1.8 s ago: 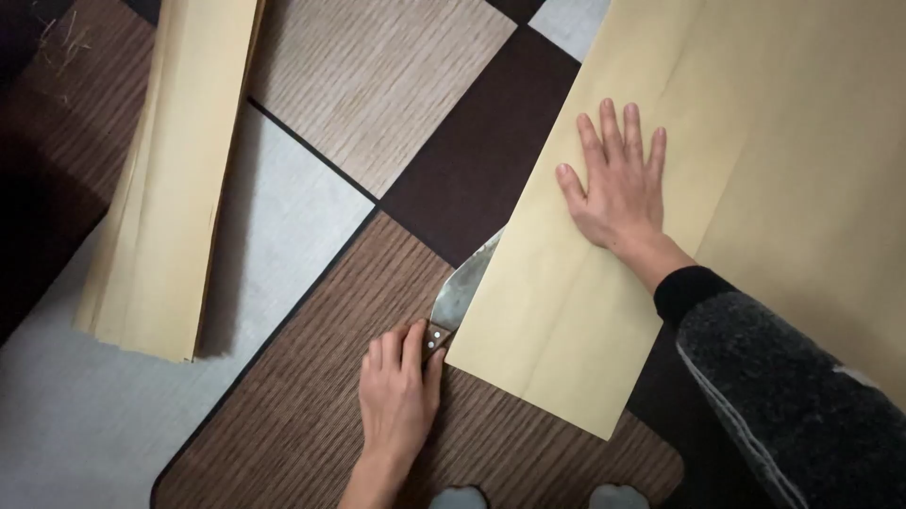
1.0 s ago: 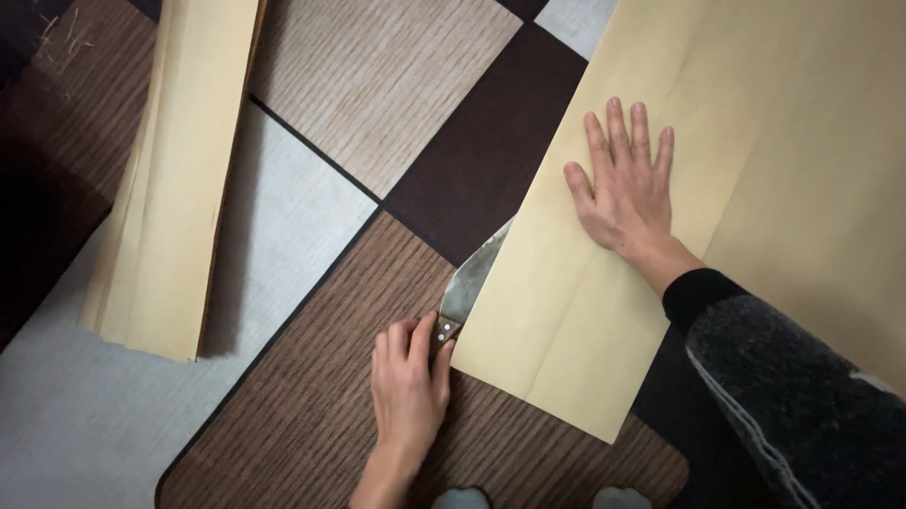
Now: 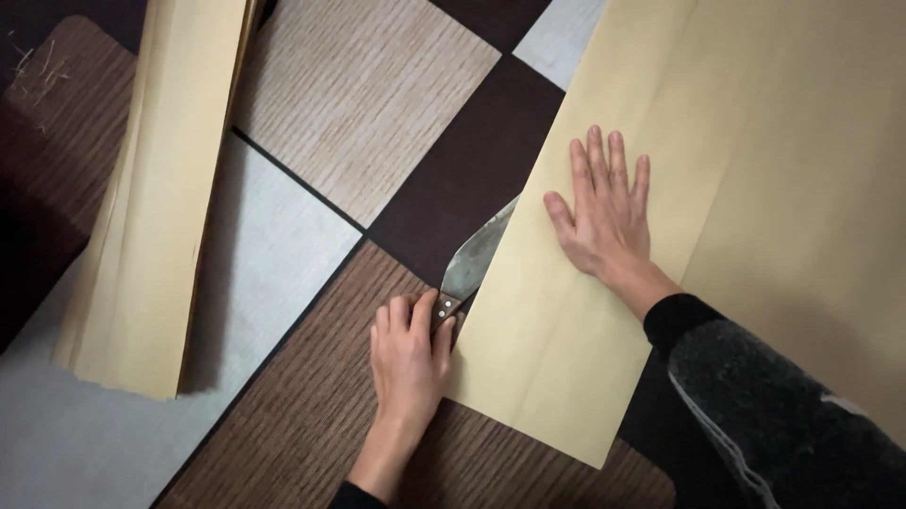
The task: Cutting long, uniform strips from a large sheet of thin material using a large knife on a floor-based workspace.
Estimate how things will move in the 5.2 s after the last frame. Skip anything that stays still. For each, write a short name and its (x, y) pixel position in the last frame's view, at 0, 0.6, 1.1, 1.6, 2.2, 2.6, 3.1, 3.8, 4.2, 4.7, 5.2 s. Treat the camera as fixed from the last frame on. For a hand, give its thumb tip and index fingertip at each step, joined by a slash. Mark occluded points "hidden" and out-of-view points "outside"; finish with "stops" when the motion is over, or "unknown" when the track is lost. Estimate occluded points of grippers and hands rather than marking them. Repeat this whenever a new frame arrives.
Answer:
large knife with wooden handle: (463, 274) (466, 252) (466, 252) (465, 262) (464, 268) (471, 249) (485, 216) (491, 206) (503, 184) (517, 156) (524, 132)
left hand: (449, 320)/(430, 291) (519, 314)/(525, 275) (532, 313)/(532, 275) (452, 305)/(431, 275) (454, 311)/(435, 283) (460, 293)/(442, 265) (473, 259)/(456, 232) (481, 247)/(462, 218) (499, 225)/(478, 198) (511, 198)/(492, 174) (517, 174)/(498, 150)
right hand: (552, 195)/(581, 141) (547, 194)/(583, 137) (574, 112)/(599, 64) (575, 111)/(600, 61) (574, 108)/(597, 62) (577, 108)/(597, 62) (577, 110)/(603, 64) (580, 111)/(612, 64) (577, 115)/(606, 72) (575, 121)/(607, 73) (570, 126)/(605, 75)

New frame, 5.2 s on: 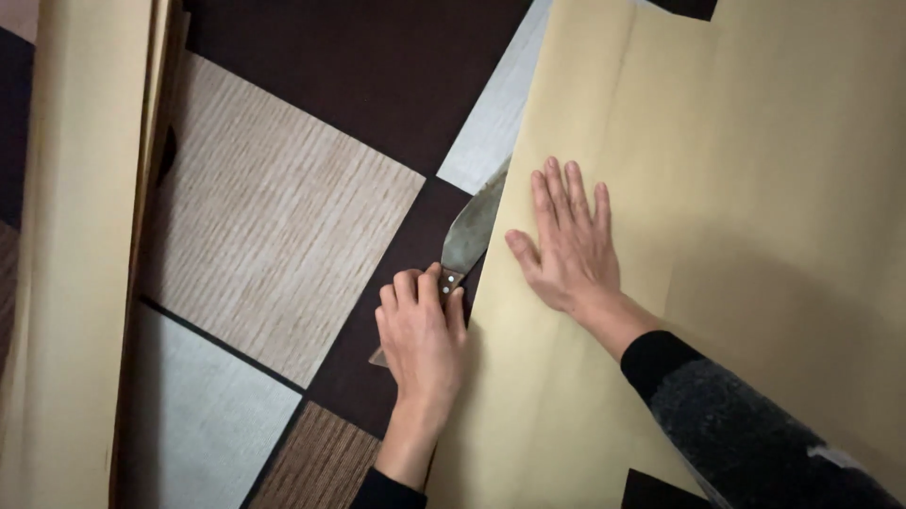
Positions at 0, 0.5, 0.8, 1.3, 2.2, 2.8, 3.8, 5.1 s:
large knife with wooden handle: (463, 249) (470, 211) (474, 186) (486, 136) (508, 68) (525, 13) (385, 311) (385, 311)
narrow tan paper strip: (518, 294) (518, 294) (518, 294) (518, 294) (518, 294) (518, 294) (518, 294) (557, 300)
left hand: (462, 293)/(438, 269) (467, 261)/(444, 237) (471, 233)/(448, 209) (480, 187)/(456, 164) (496, 127)/(476, 101) (505, 79)/(485, 55) (420, 392)/(393, 350) outside
right hand: (509, 234)/(537, 175) (509, 229)/(539, 168) (508, 226)/(538, 165) (505, 219)/(534, 158) (504, 217)/(531, 158) (498, 213)/(528, 151) (527, 215)/(542, 212) (600, 318)/(570, 307)

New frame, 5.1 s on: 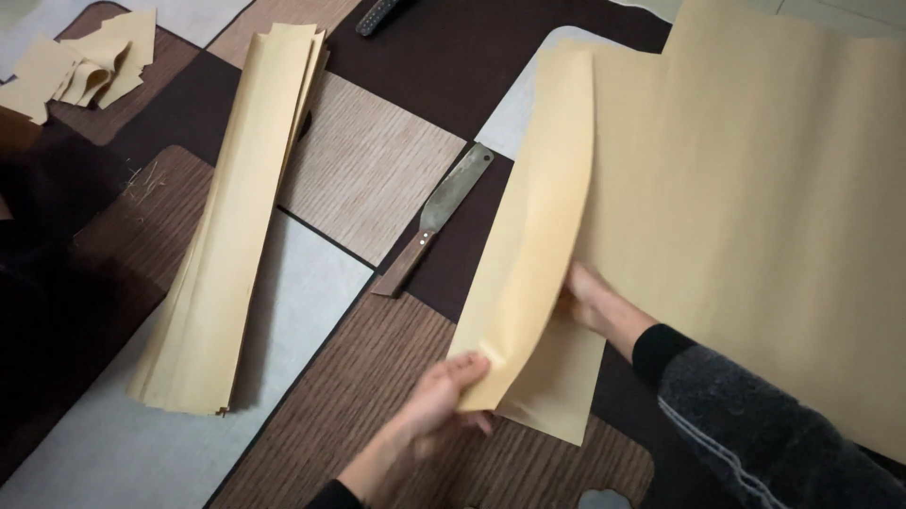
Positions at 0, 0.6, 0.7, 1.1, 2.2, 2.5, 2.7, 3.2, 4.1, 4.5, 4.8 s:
narrow tan paper strip: (545, 233) (587, 293) (587, 296) (579, 273) (260, 274) (254, 248) (271, 238) (249, 231) stops
wide tan paper strip: (578, 233) (578, 233) (578, 233) (578, 233) (578, 233) (578, 233) (578, 233) (578, 233) (523, 212) (524, 230) (525, 233)
left hand: (486, 362)/(503, 369) (538, 445)/(552, 456) (544, 420)/(559, 452) (570, 437)/(537, 401) outside/(212, 505) (193, 440)/(193, 437) (192, 402)/(186, 406) (353, 313)/(329, 289) (453, 356)/(454, 311) (518, 386)/(520, 335) (517, 383)/(518, 333)
right hand: (572, 237)/(558, 248) (565, 240)/(549, 235) (564, 243)/(548, 235) (596, 222)/(605, 231) (269, 240)/(287, 224) (276, 300)/(300, 268) (318, 301)/(333, 280) (479, 298)/(478, 277) (517, 347)/(512, 309) (526, 293)/(533, 304) (534, 307)/(546, 313)

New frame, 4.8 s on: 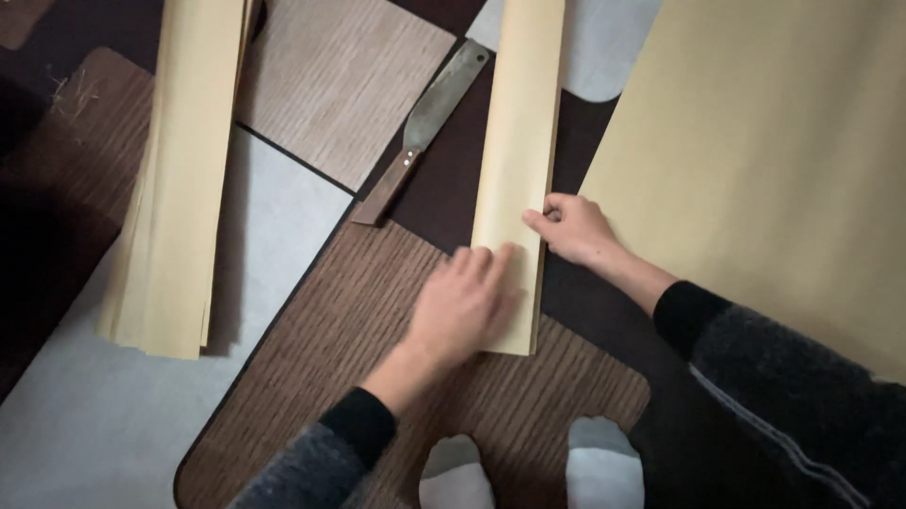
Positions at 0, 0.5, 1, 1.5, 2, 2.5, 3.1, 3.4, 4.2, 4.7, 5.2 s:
wide tan paper strip: (521, 133) (529, 143) (527, 145) (530, 147) (529, 149) (531, 149) (530, 150) (530, 151) (529, 146) (529, 142) (527, 138)
left hand: (505, 298)/(508, 245) (479, 323)/(486, 266) (481, 324)/(490, 271) (481, 323)/(490, 272) (482, 325)/(491, 273) (481, 325)/(491, 273) (481, 327)/(489, 274) (481, 327)/(489, 275) (480, 326)/(489, 275) (480, 327)/(487, 279) (477, 328)/(483, 282)
right hand: (528, 219)/(541, 226) (542, 224)/(553, 229) (548, 224)/(556, 230) (551, 226)/(558, 230) (550, 227)/(557, 232) (550, 228)/(557, 232) (550, 230)/(558, 238) (550, 230)/(557, 238) (541, 233)/(556, 241) (543, 234)/(556, 243) (478, 296)/(468, 268)

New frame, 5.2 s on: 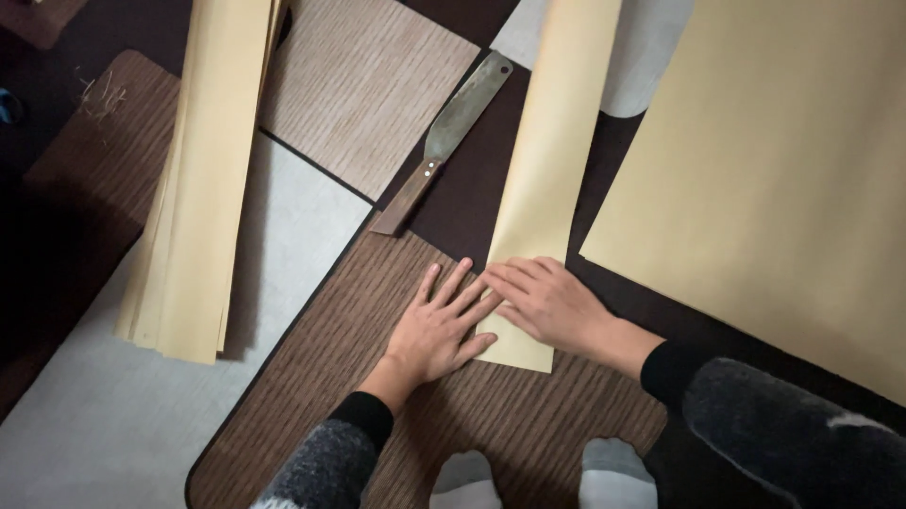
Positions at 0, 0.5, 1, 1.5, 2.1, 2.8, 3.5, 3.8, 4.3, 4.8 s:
wide tan paper strip: (552, 150) (549, 156) (558, 159) (547, 168) (547, 168) (542, 175) (545, 163) stops
left hand: (492, 338)/(500, 291) (491, 342)/(502, 294) (486, 358)/(498, 309) (484, 366)/(497, 319) (487, 364)/(494, 312) (451, 404)/(483, 370) (481, 322)/(492, 281) (485, 322)/(491, 274) stops
right hand: (495, 306)/(485, 277) (499, 290)/(489, 261) (495, 309)/(483, 276) (510, 253)/(493, 227) (502, 273)/(484, 243) (501, 278)/(483, 245) (499, 279)/(483, 239) (501, 266)/(483, 234) (498, 240)/(493, 201) (501, 243)/(491, 207)

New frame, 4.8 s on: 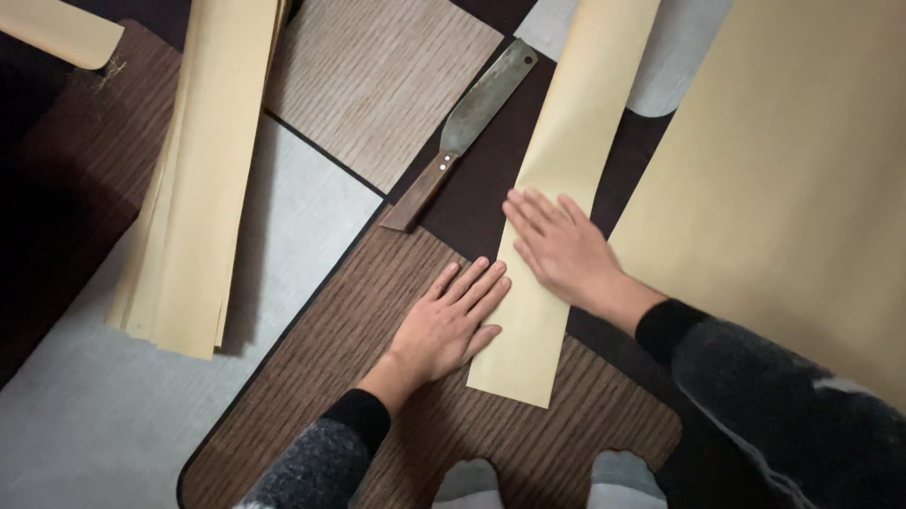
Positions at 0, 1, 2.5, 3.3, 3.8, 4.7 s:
left hand: (499, 330)/(508, 278) (536, 232)/(539, 189) (525, 233)/(530, 184) (524, 239)/(528, 191) (519, 246)/(527, 199) (521, 237)/(530, 195)
right hand: (515, 244)/(505, 206) (530, 155)/(527, 120) (538, 77)/(552, 38) (532, 49)/(557, 16) (545, 9)/outside outside

